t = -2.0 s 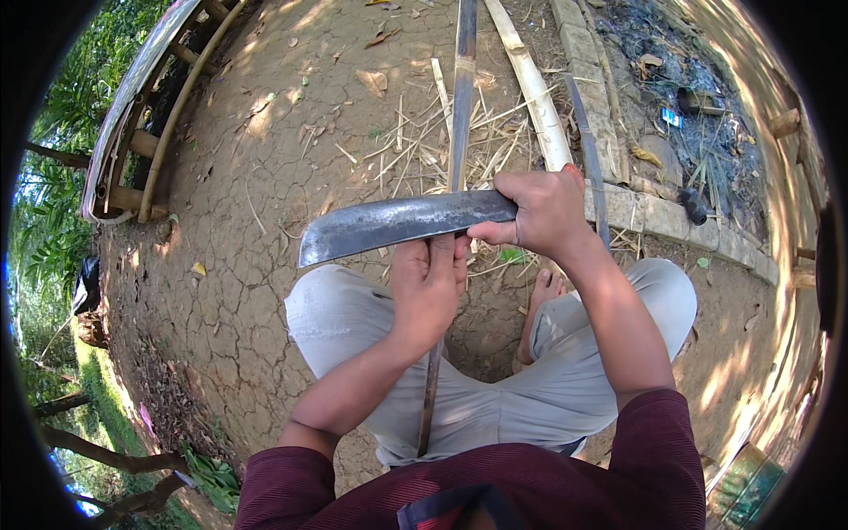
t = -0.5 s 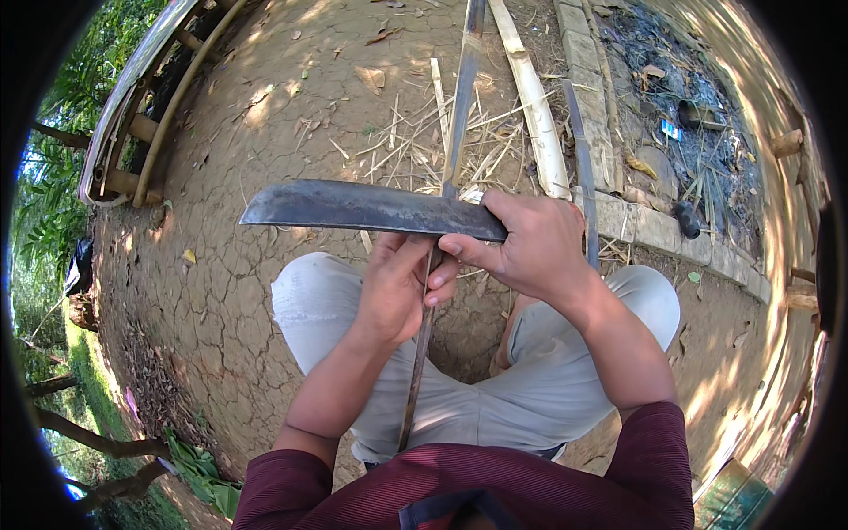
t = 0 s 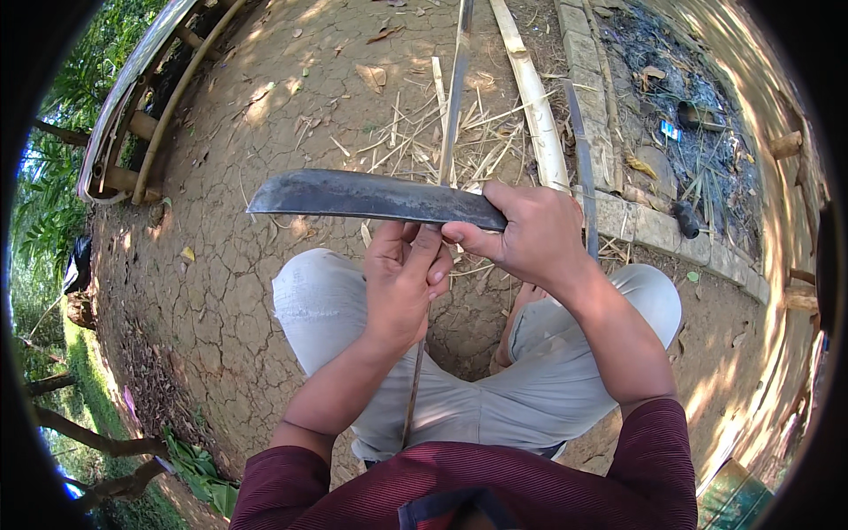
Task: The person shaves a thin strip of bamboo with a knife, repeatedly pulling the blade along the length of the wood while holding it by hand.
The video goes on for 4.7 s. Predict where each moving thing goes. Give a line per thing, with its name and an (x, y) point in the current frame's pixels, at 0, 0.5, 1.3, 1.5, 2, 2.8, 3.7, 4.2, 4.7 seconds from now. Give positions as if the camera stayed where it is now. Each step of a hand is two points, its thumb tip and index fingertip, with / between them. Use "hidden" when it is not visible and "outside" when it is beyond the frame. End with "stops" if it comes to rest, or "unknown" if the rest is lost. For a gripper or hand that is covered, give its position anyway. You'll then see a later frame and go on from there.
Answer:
broad steel machete with reddish handle: (404, 201) (397, 195) (487, 100) (463, 93) (398, 106) outside (402, 254) (462, 124) (408, 257)
long dark bamboo strip with shaved middle: (445, 172) (441, 176) (477, 193) (468, 172) (420, 158) (351, 18) (428, 206) (443, 225) (436, 219)
left hand: (433, 224)/(436, 212) (435, 220)/(435, 204) (259, 216)/(280, 216) (225, 238)/(212, 237) (221, 312)/(213, 291) (326, 100)/(401, 117) (419, 255)/(435, 265) (434, 261)/(451, 276) (424, 267)/(442, 285)
right hand: (443, 236)/(497, 214) (441, 231)/(495, 223) (457, 184)/(475, 194) (451, 190)/(467, 198) (401, 206)/(420, 210) (518, 74)/(546, 99) (437, 278)/(479, 225) (506, 153)/(550, 157) (440, 290)/(493, 250)

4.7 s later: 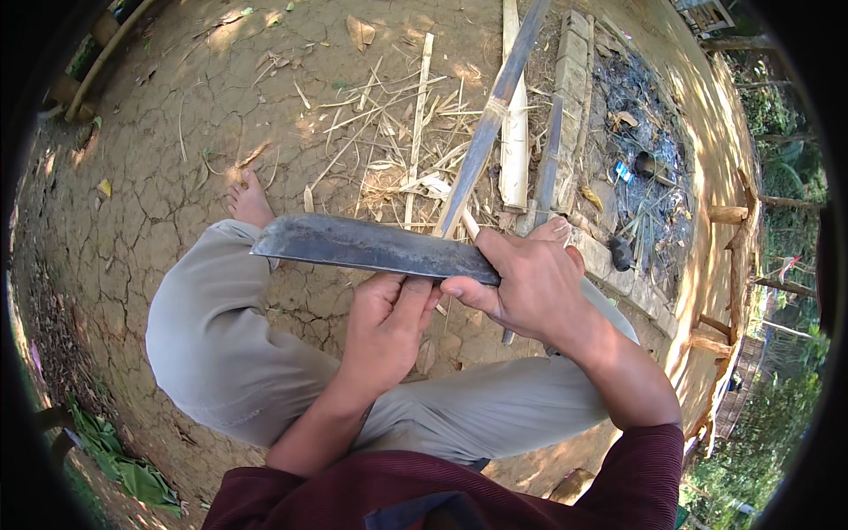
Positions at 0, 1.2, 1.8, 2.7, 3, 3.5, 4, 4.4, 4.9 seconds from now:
broad steel machete with reddish handle: (404, 252) (669, 143) (386, 277) (662, 126) (443, 185) (405, 252) (568, 120) (448, 196) (421, 266)
long dark bamboo strip with shaved middle: (449, 219) (450, 235) (447, 238) (428, 244) (441, 238) (447, 218) (450, 259) (452, 247) (455, 228)
left hand: (427, 270)/(440, 291) (430, 278)/(451, 270) (414, 288)/(427, 313) (419, 289)/(445, 300) (412, 261)/(449, 273) (411, 277)/(428, 308) (421, 290)/(450, 309) (416, 276)/(443, 307) (419, 289)/(439, 321)
right hand: (442, 298)/(497, 264) (664, 161)/(642, 212) (429, 318)/(489, 284) (647, 160)/(634, 207) (509, 254)/(538, 267) (440, 290)/(499, 268) (580, 166)/(595, 201) (502, 250)/(539, 256) (468, 261)/(516, 252)

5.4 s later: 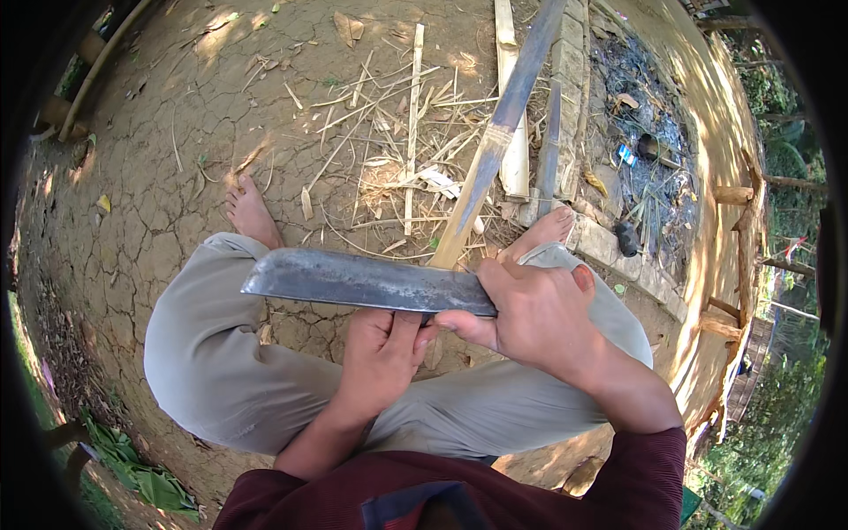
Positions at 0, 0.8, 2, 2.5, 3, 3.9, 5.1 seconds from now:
broad steel machete with reddish handle: (398, 286) (575, 139) (413, 254) (425, 264) (658, 117) (386, 197) (396, 186)
long dark bamboo strip with shaved middle: (452, 242) (445, 247) (457, 222) (452, 226) (419, 260) (471, 112) (451, 115)
left hand: (414, 290)/(436, 324) (412, 291)/(438, 317) (409, 302)/(434, 321) (412, 305)/(435, 329) (401, 322)/(422, 342) (422, 211)/(428, 152) (428, 215)/(432, 271)
right hand: (447, 316)/(504, 286) (580, 188)/(585, 234) (469, 284)/(524, 273) (457, 294)/(520, 266) (641, 145)/(633, 191) (478, 299)/(536, 220) (448, 217)/(548, 166)

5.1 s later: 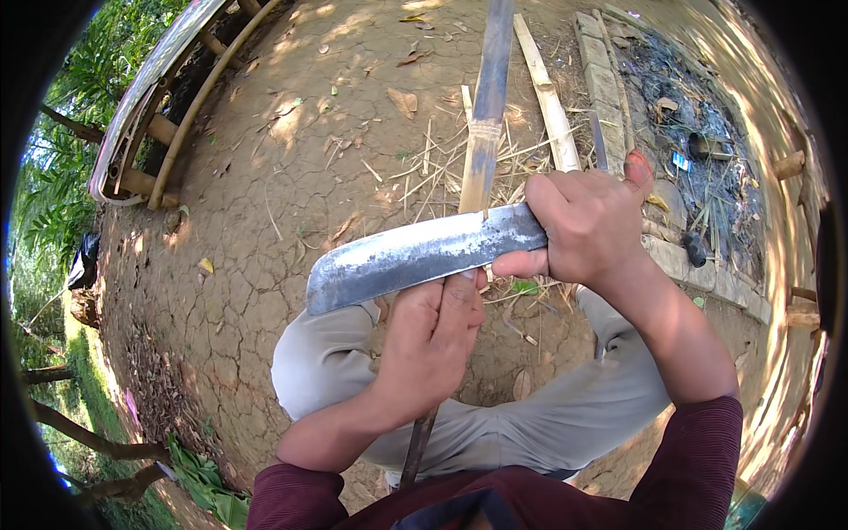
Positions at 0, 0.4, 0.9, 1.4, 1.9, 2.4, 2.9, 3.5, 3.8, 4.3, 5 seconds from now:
broad steel machete with reddish handle: (450, 246) (575, 71) (427, 282) (613, 54) (415, 286) (526, 73) (417, 288) (419, 225) (490, 125) (500, 117) (438, 233)
long dark bamboo strip with shaved middle: (473, 196) (454, 220) (454, 228) (461, 249) (438, 235) (441, 247) (442, 239) (426, 260) (436, 257) (433, 234) (470, 199)
left hand: (467, 263)/(478, 300) (448, 272)/(472, 284) (450, 293)/(470, 311) (455, 301)/(477, 306) (431, 296)/(454, 298) (436, 297)/(464, 306) (439, 299)/(458, 317) (419, 284)/(444, 281) (430, 285)/(453, 277) (428, 244)/(449, 233) (458, 263)/(476, 269)
right hand: (486, 263)/(556, 212) (602, 132)/(612, 177) (460, 309)/(526, 253) (615, 99)/(635, 152) (446, 303)/(515, 259) (535, 140)/(570, 178) (446, 310)/(510, 264) (465, 243)/(520, 243) (482, 182)/(499, 221) (511, 178)/(526, 216) (467, 267)/(521, 226)

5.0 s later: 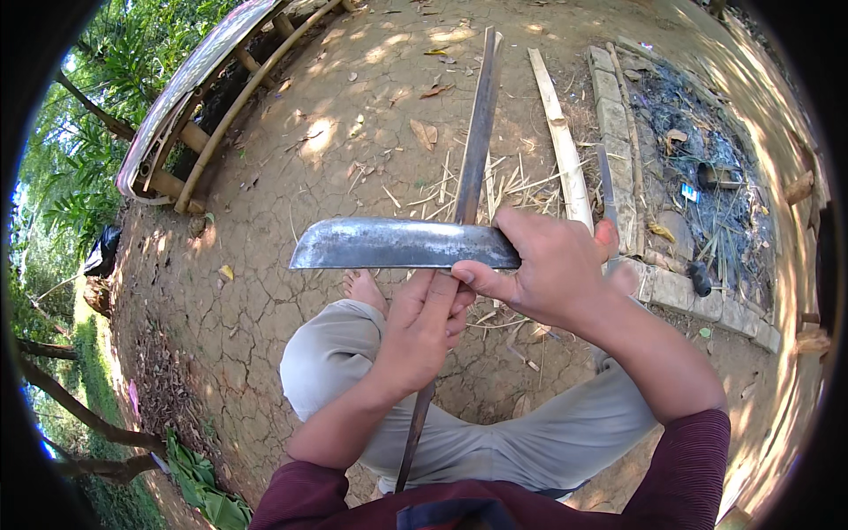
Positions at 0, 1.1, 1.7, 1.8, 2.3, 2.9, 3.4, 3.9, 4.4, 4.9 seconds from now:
broad steel machete with reddish handle: (435, 245) (420, 279) (417, 281) (419, 278) (423, 282) (426, 277) (449, 246) (426, 285) (426, 296) (421, 313)
long dark bamboo strip with shaved middle: (464, 219) (471, 240) (470, 246) (468, 244) (461, 245) (470, 245) (457, 277) (450, 254) (447, 262) (452, 275)
left hand: (451, 272)/(467, 279) (463, 296)/(469, 332) (463, 300)/(477, 309) (461, 300)/(474, 305) (458, 302)/(468, 284) (461, 301)/(477, 317) (459, 297)/(478, 303) (438, 296)/(457, 300) (440, 308)/(450, 332) (436, 298)/(434, 278)
right hand: (456, 273)/(507, 243) (441, 310)/(505, 265) (443, 306)/(512, 270) (444, 306)/(513, 271) (451, 302)/(517, 262) (453, 299)/(521, 267) (488, 234)/(545, 221) (451, 308)/(516, 273) (453, 301)/(517, 261) (439, 336)/(502, 293)

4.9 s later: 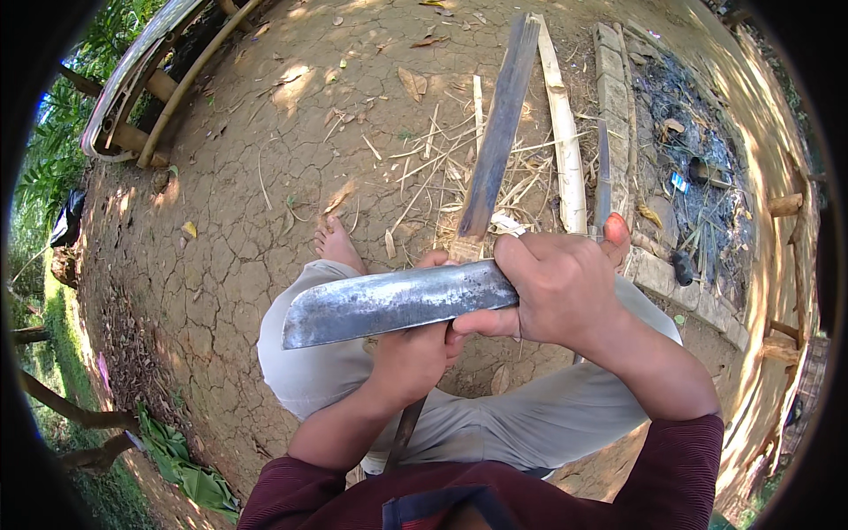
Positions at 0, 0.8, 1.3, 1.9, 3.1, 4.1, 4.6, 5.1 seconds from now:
broad steel machete with reddish handle: (431, 295) (501, 156) (430, 283) (439, 278) (426, 289) (595, 121) (459, 252) (447, 242)
long dark bamboo strip with shaved middle: (464, 249) (444, 260) (458, 245) (468, 238) (469, 244) (512, 264) (499, 207) (490, 204)
left hand: (447, 277)/(440, 250) (430, 265)/(458, 292) (441, 293)/(455, 304) (455, 294)/(467, 300) (449, 304)/(466, 294) (495, 299)/(513, 316) (493, 265)/(496, 302) (487, 270)/(491, 286)
right hand: (454, 326)/(526, 277) (531, 184)/(570, 218) (460, 319)/(529, 266) (481, 267)/(546, 231) (452, 319)/(521, 266) (557, 160)/(548, 202) (488, 266)/(538, 237) (473, 265)/(529, 235)

